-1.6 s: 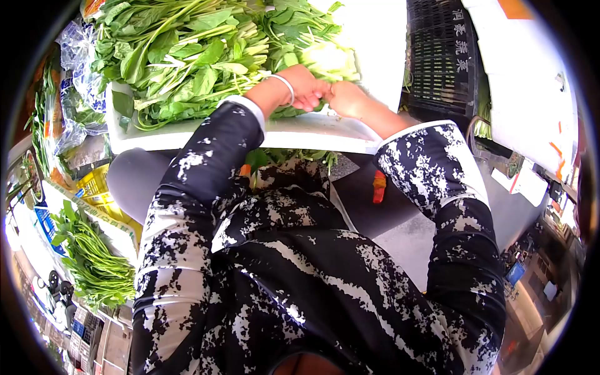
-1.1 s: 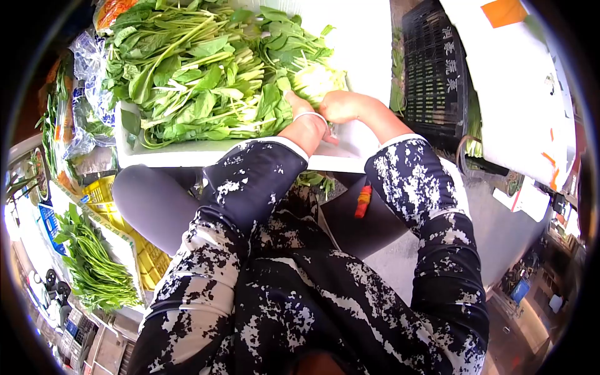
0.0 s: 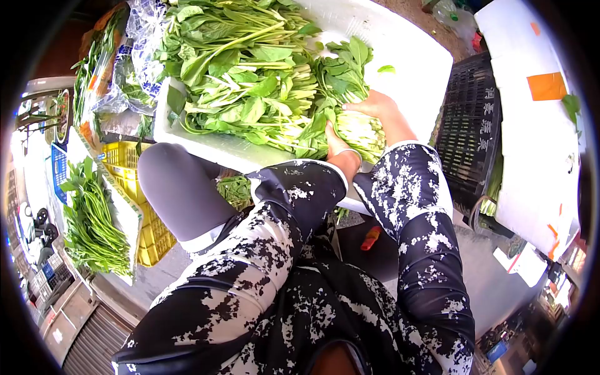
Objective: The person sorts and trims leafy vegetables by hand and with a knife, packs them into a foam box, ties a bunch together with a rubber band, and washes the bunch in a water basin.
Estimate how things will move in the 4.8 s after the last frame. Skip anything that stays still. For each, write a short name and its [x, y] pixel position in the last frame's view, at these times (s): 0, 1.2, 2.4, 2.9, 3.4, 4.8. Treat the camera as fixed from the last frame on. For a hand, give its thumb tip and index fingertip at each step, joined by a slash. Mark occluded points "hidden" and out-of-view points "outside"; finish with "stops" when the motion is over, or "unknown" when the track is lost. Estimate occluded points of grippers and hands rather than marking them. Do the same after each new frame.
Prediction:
white foam box: [305, 94] [305, 94] [305, 93] [301, 98] [338, 71] [319, 49]
bunch of pale-stemmed leafy greens: [349, 108] [391, 102] [278, 2] stops
left hand: [324, 120]/[341, 116] [359, 115]/[406, 113] [191, 142]/[218, 142] [237, 134]/[241, 134] [268, 80]/[249, 90] [182, 168]/[175, 163]
right hand: [349, 108]/[361, 100] [406, 104]/[429, 98] [408, 101]/[436, 79] [413, 133]/[428, 120] [434, 110]/[439, 103] [361, 196]/[366, 188]

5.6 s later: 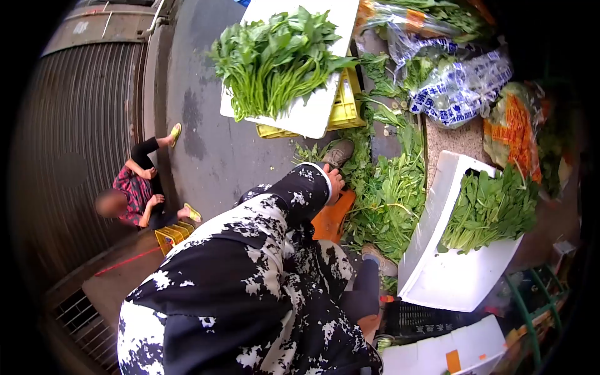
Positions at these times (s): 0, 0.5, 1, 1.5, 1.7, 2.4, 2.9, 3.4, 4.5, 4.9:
left hand: [334, 192]/[336, 185] [285, 169]/[286, 170] [239, 206]/[237, 204] [208, 215]/[210, 212] [201, 204]/[203, 202] [206, 100]/[209, 99] [222, 78]/[223, 75] [222, 78]/[223, 79] [225, 79]/[226, 86] [229, 79]/[228, 84]
right hand: [375, 317]/[376, 315] [349, 292]/[366, 291] [284, 307]/[291, 301] [266, 313]/[268, 310] [269, 304]/[271, 301] [222, 65]/[229, 65] [214, 69]/[219, 72] [208, 74]/[214, 77] [230, 89]/[235, 85] [229, 83]/[233, 82]

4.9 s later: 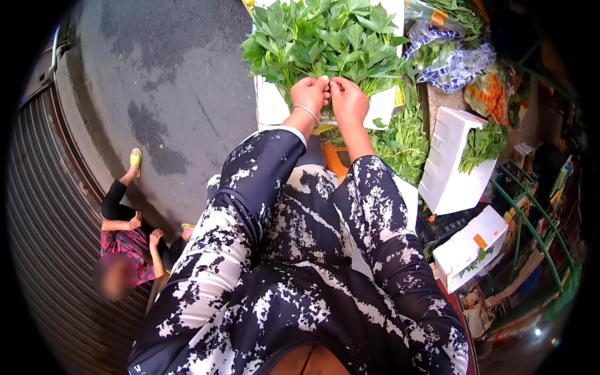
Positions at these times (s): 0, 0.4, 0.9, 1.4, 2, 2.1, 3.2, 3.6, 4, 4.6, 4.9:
bunch of long-stemmed sweet potato leaves: [323, 52] [323, 52] [323, 52] [323, 52] [323, 52] [323, 52] [321, 45] [337, 60] [238, 32] [94, 13] hidden
left hand: [325, 76]/[324, 82] [325, 80]/[322, 86] [319, 77]/[309, 77] [317, 113]/[310, 118] [293, 123]/[256, 99] [307, 113]/[267, 88] [323, 70]/[319, 68] [342, 104]/[339, 98] [219, 70]/[230, 67] [75, 42]/[84, 38] unknown
right hand: [334, 82]/[334, 80] [329, 81]/[332, 82] [324, 76]/[327, 77] [335, 78]/[337, 78] [341, 106]/[375, 107] [342, 98]/[376, 102] [327, 80]/[334, 68] [352, 113]/[361, 89] [218, 75]/[240, 52] [69, 43]/[82, 27] unknown

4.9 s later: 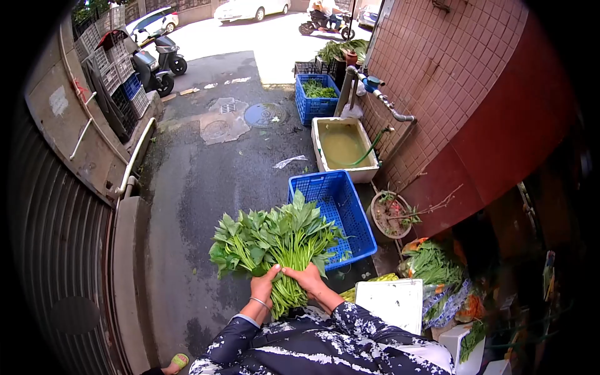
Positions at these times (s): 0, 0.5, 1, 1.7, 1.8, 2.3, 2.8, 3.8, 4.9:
bunch of long-stemmed sweet potato leaves: [277, 246] [254, 144] [281, 99] [328, 104] [334, 110] [335, 136] [333, 146] [335, 140] [333, 110]
left hand: [276, 265]/[276, 265] [251, 164]/[248, 166] [274, 110]/[272, 111] [325, 111]/[322, 110] [328, 118]/[325, 116] [335, 136]/[329, 140] [326, 149]/[325, 152] [333, 140]/[330, 144] [331, 115]/[329, 120]
right hand: [285, 270]/[288, 260] [258, 162]/[261, 157] [277, 111]/[282, 111] [328, 111]/[324, 119] [333, 115]/[327, 123] [334, 140]/[329, 152] [333, 144]/[330, 158] [335, 141]/[331, 153] [334, 112]/[334, 124]

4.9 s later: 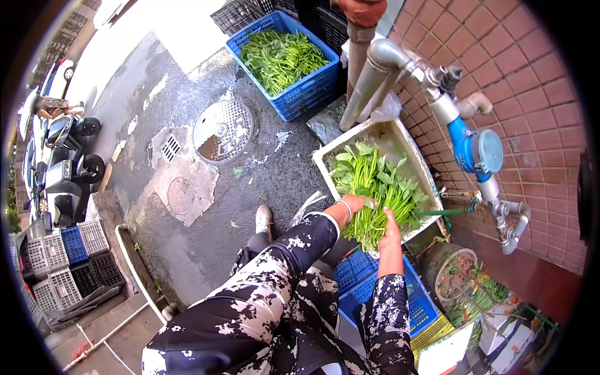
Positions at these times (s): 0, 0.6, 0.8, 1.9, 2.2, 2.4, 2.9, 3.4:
bunch of long-stemmed sweet potato leaves: [377, 192] [207, 76] [153, 87] [159, 15] [154, 11] [152, 7] outside outside
left hand: [376, 203]/[370, 205] [200, 93]/[206, 94] [149, 99]/[158, 98] [153, 22]/[159, 22] [148, 18]/[153, 17] [143, 15]/[147, 14] [150, 9]/[153, 9] outside
right hand: [384, 205]/[383, 213] [213, 86]/[226, 85] [156, 91]/[166, 88] [158, 16]/[169, 17] [155, 14]/[161, 15] [152, 12]/[159, 13] [153, 4]/[156, 5] outside

